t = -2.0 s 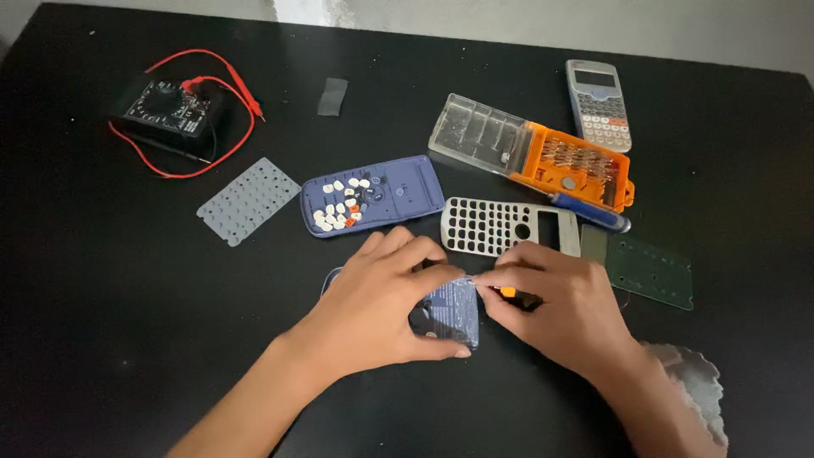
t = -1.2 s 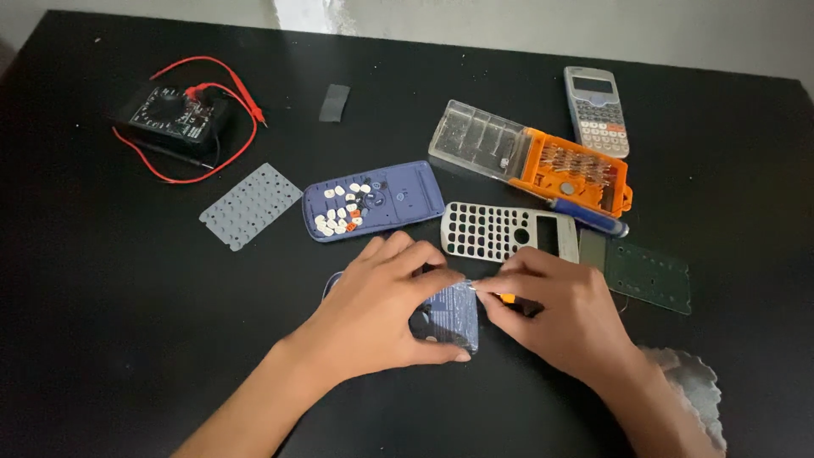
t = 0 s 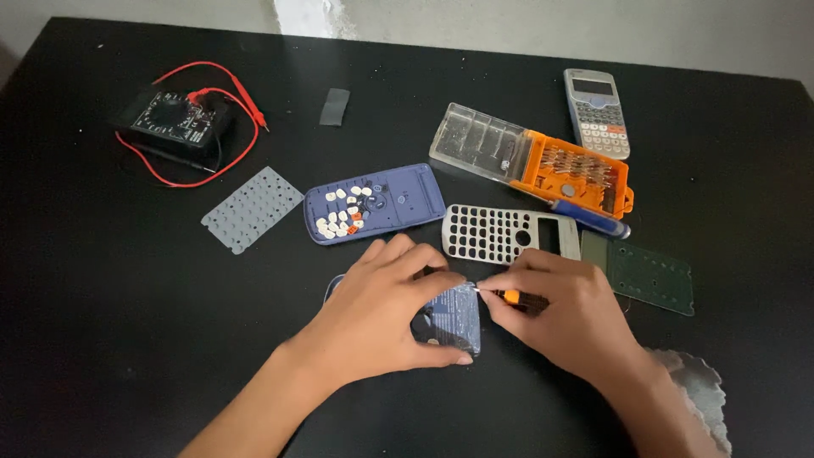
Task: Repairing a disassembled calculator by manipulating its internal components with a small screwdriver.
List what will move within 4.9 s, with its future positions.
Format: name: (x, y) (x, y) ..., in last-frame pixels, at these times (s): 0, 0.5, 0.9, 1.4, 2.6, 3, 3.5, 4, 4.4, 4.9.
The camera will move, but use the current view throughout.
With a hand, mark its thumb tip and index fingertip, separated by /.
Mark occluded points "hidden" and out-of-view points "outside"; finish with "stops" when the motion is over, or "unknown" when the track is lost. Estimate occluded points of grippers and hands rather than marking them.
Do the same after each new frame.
small orange and black screwdriver: (514, 296) (511, 296) (514, 296) (511, 296) (514, 310) stops
right hand: (492, 294)/(479, 288) (487, 294)/(479, 290) (491, 297)/(480, 292) (489, 295)/(479, 291) (485, 316)/(478, 312) (493, 312)/(488, 310) (492, 315)/(483, 310) (491, 313)/(483, 310) (491, 312)/(483, 307) (487, 321)/(481, 321)

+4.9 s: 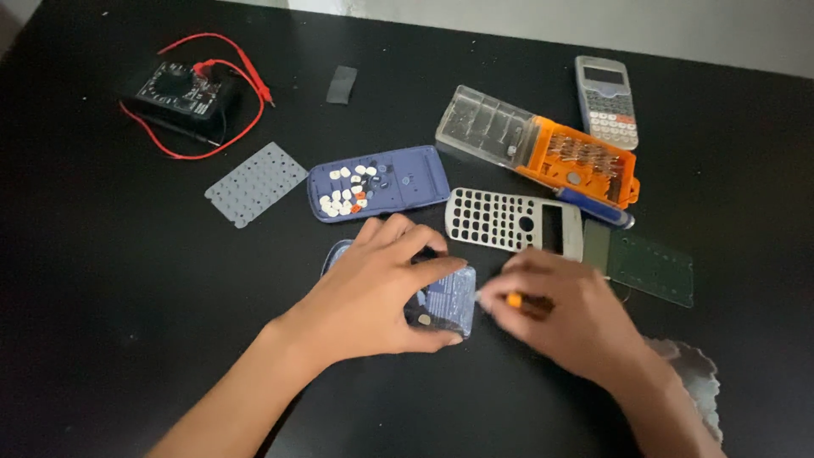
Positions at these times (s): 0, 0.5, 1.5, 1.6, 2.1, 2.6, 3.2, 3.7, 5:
small orange and black screwdriver: (518, 300) (510, 318) (509, 323) (510, 318) (509, 321) (509, 323) (507, 329) (510, 313) (505, 318)
right hand: (488, 305)/(482, 304) (479, 320)/(472, 317) (479, 323)/(473, 320) (482, 316)/(477, 314) (478, 318)/(479, 324) (479, 322)/(473, 322) (478, 330)/(472, 329) (488, 308)/(479, 309) (478, 322)/(469, 316)

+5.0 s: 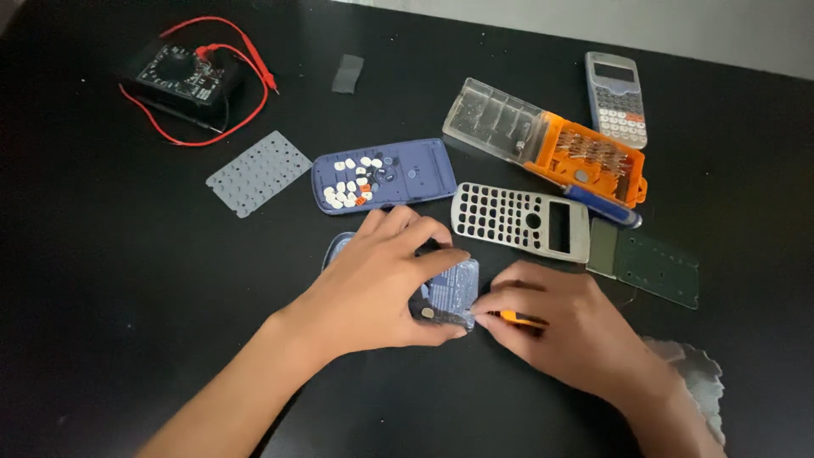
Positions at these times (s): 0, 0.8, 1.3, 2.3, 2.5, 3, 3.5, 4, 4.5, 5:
right hand: (484, 319)/(474, 313) (483, 317)/(478, 321) (485, 325)/(480, 329) (490, 329)/(484, 330) (489, 327)/(482, 326) (488, 330)/(481, 330) (488, 328)/(481, 327) (490, 327)/(486, 327) (486, 320)/(478, 318) (485, 318)/(477, 317)

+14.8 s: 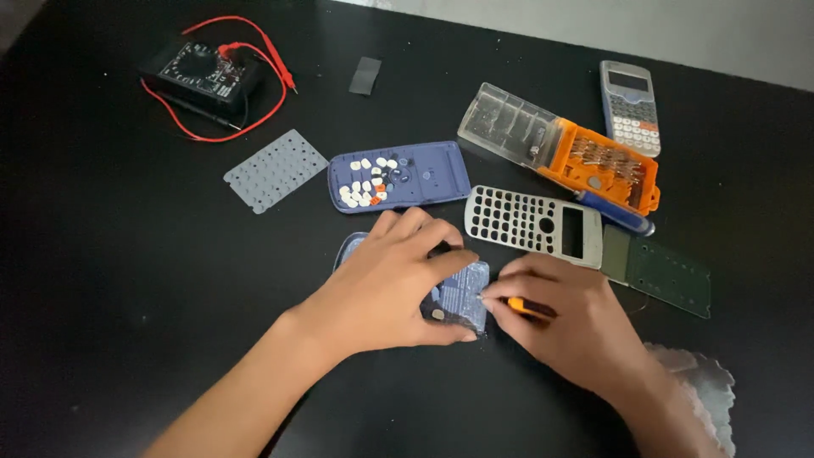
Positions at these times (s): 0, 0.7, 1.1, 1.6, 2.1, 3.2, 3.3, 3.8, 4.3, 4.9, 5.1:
small orange and black screwdriver: (518, 304) (525, 305) (539, 300) (555, 310) (516, 296) stops
left hand: (470, 337)/(472, 260) (468, 340)/(473, 256) (489, 319)/(488, 286) (486, 280)/(488, 297) (464, 336)/(466, 262) stops
right hand: (494, 302)/(486, 300) (499, 307)/(489, 303) (517, 297)/(511, 286) (519, 299)/(516, 299) (491, 292)/(479, 286) (490, 301)/(478, 292) stops

